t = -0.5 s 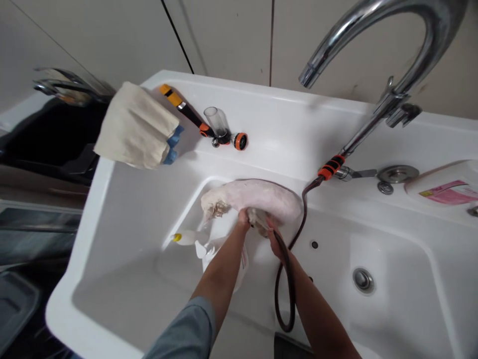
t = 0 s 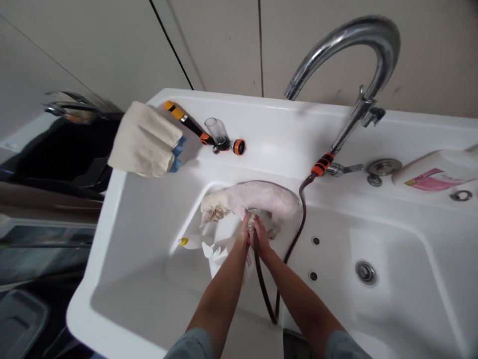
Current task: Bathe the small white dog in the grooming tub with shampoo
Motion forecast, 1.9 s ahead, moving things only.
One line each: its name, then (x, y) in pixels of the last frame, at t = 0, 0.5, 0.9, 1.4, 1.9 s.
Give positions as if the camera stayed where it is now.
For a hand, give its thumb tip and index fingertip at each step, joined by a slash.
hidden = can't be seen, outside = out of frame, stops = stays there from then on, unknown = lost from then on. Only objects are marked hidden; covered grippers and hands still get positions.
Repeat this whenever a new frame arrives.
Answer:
white shampoo jug with pump: (219, 257) (219, 257) (227, 267) (207, 271) (187, 276)
sprayer with dark brown hose: (256, 249) (278, 250) (292, 254) (300, 273) (265, 265)
left hand: (251, 210)/(252, 217) (265, 226)/(260, 228) (236, 270)/(228, 250) unknown
right hand: (248, 228)/(247, 219) (270, 230)/(266, 225) (280, 234)/(273, 231) (291, 259)/(284, 245) (249, 254)/(250, 237)

